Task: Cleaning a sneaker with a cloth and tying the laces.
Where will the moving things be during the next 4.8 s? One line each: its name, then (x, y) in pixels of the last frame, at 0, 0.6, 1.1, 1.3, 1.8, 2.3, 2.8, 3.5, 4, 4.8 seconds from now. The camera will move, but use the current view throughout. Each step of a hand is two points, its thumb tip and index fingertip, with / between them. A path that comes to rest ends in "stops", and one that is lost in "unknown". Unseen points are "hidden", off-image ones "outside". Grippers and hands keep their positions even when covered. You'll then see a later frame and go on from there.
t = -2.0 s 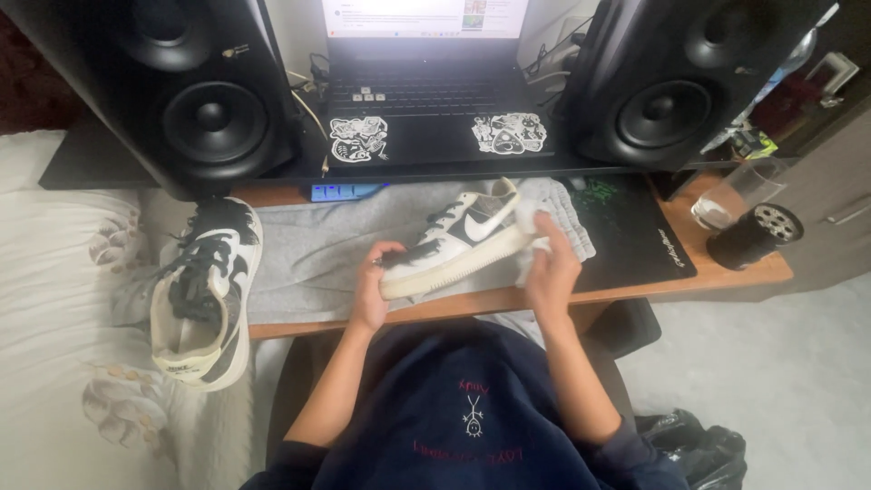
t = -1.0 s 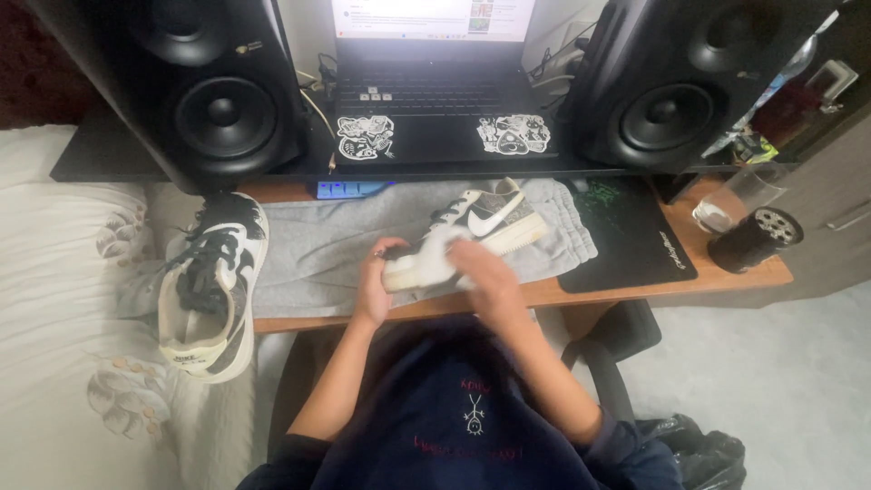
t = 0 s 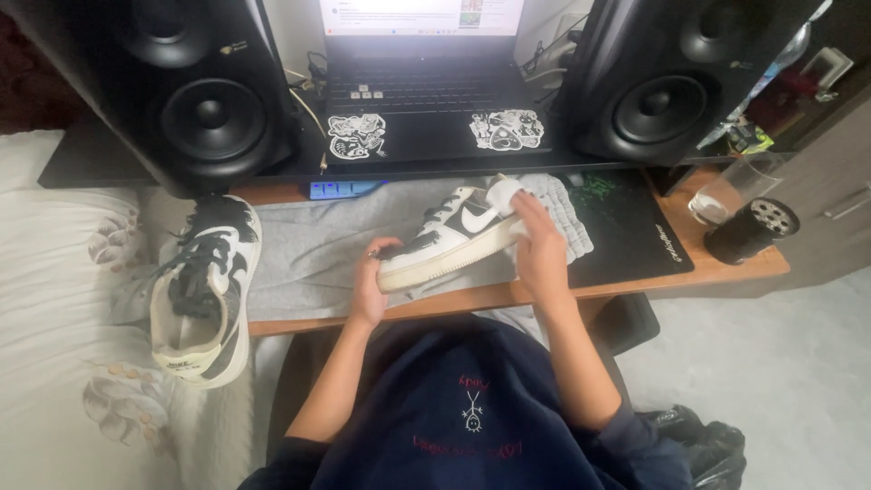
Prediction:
white cleaning cloth: (508, 201) (406, 267) (398, 281) (479, 242) (525, 227) (366, 286) (479, 250) (504, 232) (429, 277) (463, 259)
left hand: (382, 259)/(406, 243) (380, 257)/(403, 245) (376, 251)/(401, 241) (379, 257)/(401, 243) (378, 259)/(400, 244) (395, 276)/(394, 240) (380, 256)/(401, 241) (384, 259)/(406, 242) (380, 259)/(401, 243) (456, 225)/(460, 182)
right hand: (527, 239)/(513, 200) (428, 305)/(402, 285) (423, 304)/(404, 292) (492, 260)/(482, 251) (517, 254)/(509, 231) (376, 321)/(360, 313) (502, 257)/(484, 256) (500, 252)/(513, 217) (431, 286)/(426, 269) (485, 265)/(469, 251)

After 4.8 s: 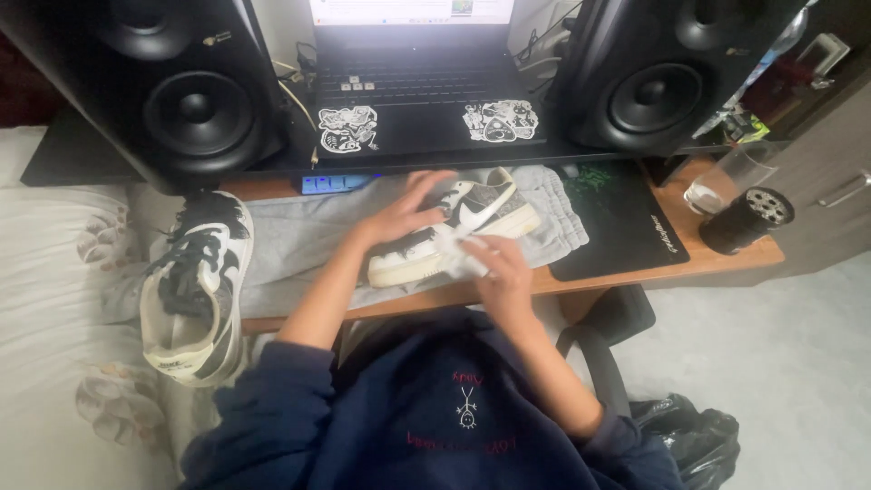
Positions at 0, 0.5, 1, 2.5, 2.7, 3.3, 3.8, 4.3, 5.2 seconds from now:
black and white sneaker: (455, 229) (452, 246) (379, 251) (414, 254) stops
white cleaning cloth: (457, 253) (453, 266) (554, 227) (497, 222) (511, 227) (509, 230) (462, 237) (481, 225) (496, 220)
left hand: (450, 218)/(453, 174) (459, 224)/(454, 220) (386, 207)/(366, 235) (441, 273)/(427, 265) (444, 272)/(433, 276) stops
right hand: (479, 259)/(463, 245) (459, 276)/(455, 257) (553, 233)/(562, 215) (501, 223)/(497, 208) (513, 230)/(513, 213) (513, 232)/(512, 217) (461, 250)/(458, 235) (498, 243)/(479, 226) (501, 240)/(493, 229)

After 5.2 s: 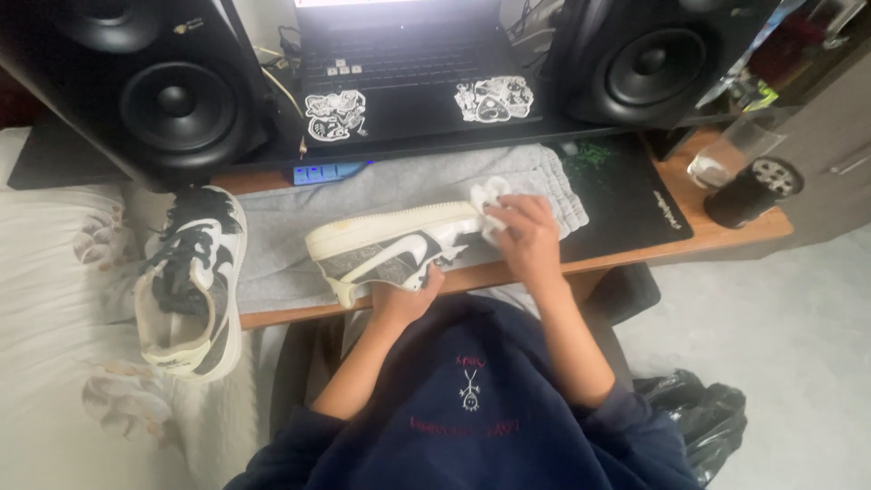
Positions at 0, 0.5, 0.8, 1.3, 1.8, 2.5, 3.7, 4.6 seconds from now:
white cleaning cloth: (490, 204) (491, 203) (454, 211) (461, 214) (489, 211) (491, 215) (496, 234) (497, 230)
left hand: (438, 256)/(427, 260) (438, 256)/(424, 259) (433, 248)/(422, 261) (432, 246)/(423, 252) (431, 249)/(425, 263) (434, 252)/(426, 259) (421, 254)/(411, 242) (423, 250)/(419, 257)
right hand: (495, 224)/(486, 213) (503, 228)/(486, 212) (457, 232)/(437, 224) (473, 229)/(452, 218) (503, 229)/(485, 206) (505, 228)/(490, 200) (502, 222)/(487, 219) (504, 218)/(490, 214)

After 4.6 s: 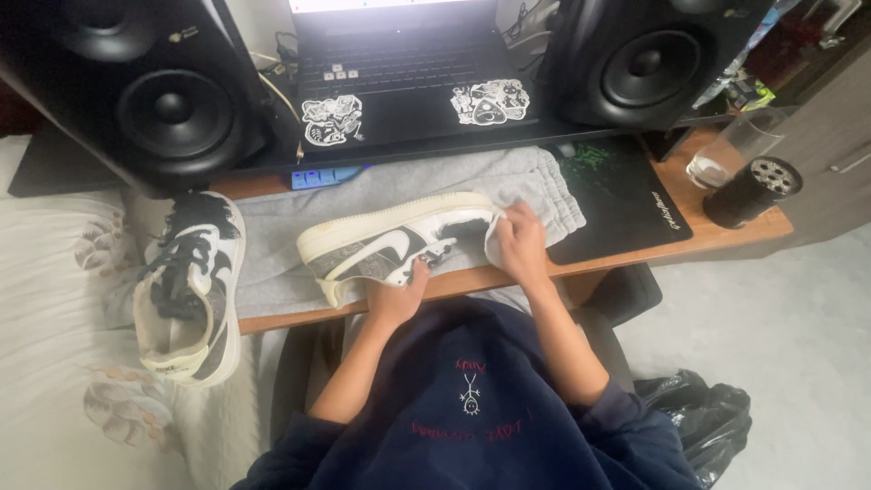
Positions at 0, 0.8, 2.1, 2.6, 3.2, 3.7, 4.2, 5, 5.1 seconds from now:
white cleaning cloth: (495, 231) (494, 236) (502, 209) (506, 211) (450, 222) (440, 215) (477, 208) (494, 206) (490, 198)
left hand: (420, 252)/(416, 259) (417, 252)/(412, 249) (424, 250)/(415, 254) (425, 253)/(419, 259) (426, 249)/(419, 261) (424, 247)/(416, 258) (418, 252)/(412, 245) (402, 257)/(397, 247) (403, 259)/(398, 248)
right hand: (502, 219)/(488, 215) (503, 220)/(490, 218) (516, 204)/(501, 195) (499, 216)/(509, 197) (459, 223)/(445, 210) (456, 218)/(445, 200) (487, 208)/(479, 194) (489, 199)/(492, 189) (487, 188)/(487, 181)

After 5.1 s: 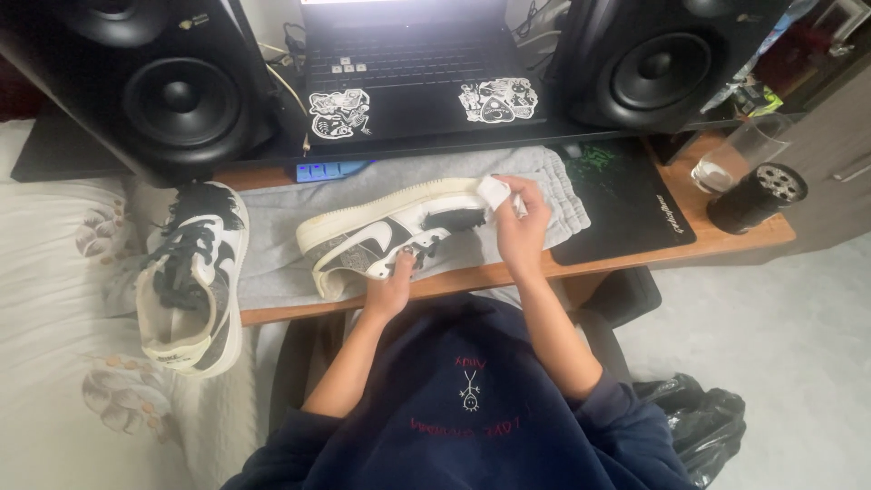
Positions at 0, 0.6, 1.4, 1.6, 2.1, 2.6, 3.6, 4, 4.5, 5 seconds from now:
white cleaning cloth: (497, 196) (473, 203) (475, 202) (416, 228) (426, 236) (360, 273) (350, 266) (470, 194) (496, 215) (477, 220)
left hand: (406, 255)/(401, 244) (418, 247)/(414, 244) (420, 250)/(416, 242) (423, 254)/(419, 250) (444, 268)/(428, 260) (442, 261)/(429, 254) (429, 262)/(422, 264) (427, 265)/(419, 271) (422, 266)/(414, 274) (409, 259)/(394, 255)
right hand: (495, 186)/(494, 179) (486, 204)/(474, 186) (482, 200)/(474, 185) (434, 231)/(410, 209) (428, 239)/(403, 222) (359, 261)/(348, 261) (362, 251)/(350, 245) (484, 198)/(471, 179) (496, 199)/(493, 189) (481, 207)/(482, 196)

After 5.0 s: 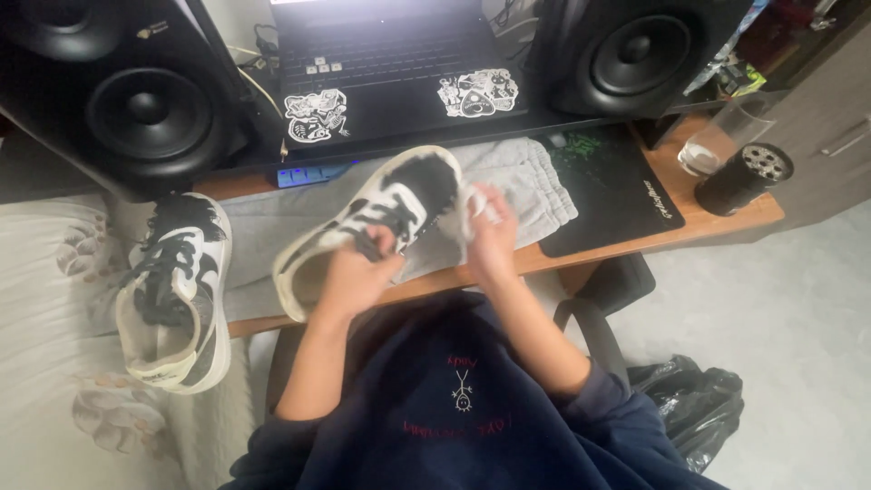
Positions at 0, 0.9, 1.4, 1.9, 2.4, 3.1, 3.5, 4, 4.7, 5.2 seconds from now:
black and white sneaker: (370, 229) (386, 235) (394, 238) (390, 240) (391, 227) stops
white cleaning cloth: (467, 215) (464, 159) (438, 183) (447, 187) (469, 215) (501, 204) (466, 228) (538, 182) (543, 190) (543, 190)
left hand: (400, 259)/(384, 256) (402, 264)/(397, 253) (400, 274)/(401, 264) (397, 275)/(396, 268) (410, 233)/(395, 227) (409, 223)/(393, 221) (396, 192)/(382, 214) (369, 207)/(353, 187) (354, 241)/(351, 223) (369, 252)/(351, 223)
right hand: (470, 202)/(471, 191) (471, 160)/(464, 149) (438, 185)/(434, 181) (455, 187)/(440, 178) (478, 212)/(459, 200) (510, 204)/(497, 191) (451, 249)/(438, 243) (541, 184)/(534, 174) (457, 231)/(452, 202) (366, 233)/(353, 228)

